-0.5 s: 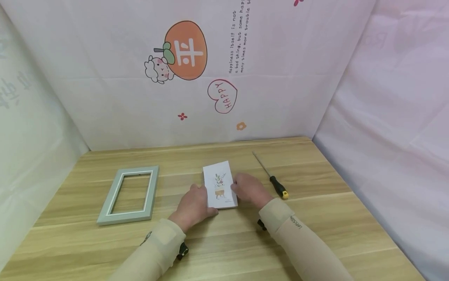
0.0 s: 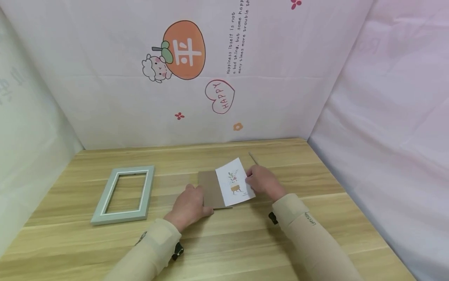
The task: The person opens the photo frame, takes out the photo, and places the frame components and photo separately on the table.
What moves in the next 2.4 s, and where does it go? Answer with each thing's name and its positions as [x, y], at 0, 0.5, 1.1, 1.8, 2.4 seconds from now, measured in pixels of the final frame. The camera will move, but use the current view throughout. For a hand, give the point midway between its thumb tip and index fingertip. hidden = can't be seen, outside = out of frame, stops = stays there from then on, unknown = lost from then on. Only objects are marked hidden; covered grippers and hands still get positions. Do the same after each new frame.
white photo with plant illustration: [234, 183] [245, 184] stops
right hand: [252, 178] [266, 179] [265, 177] [263, 177] [253, 192]

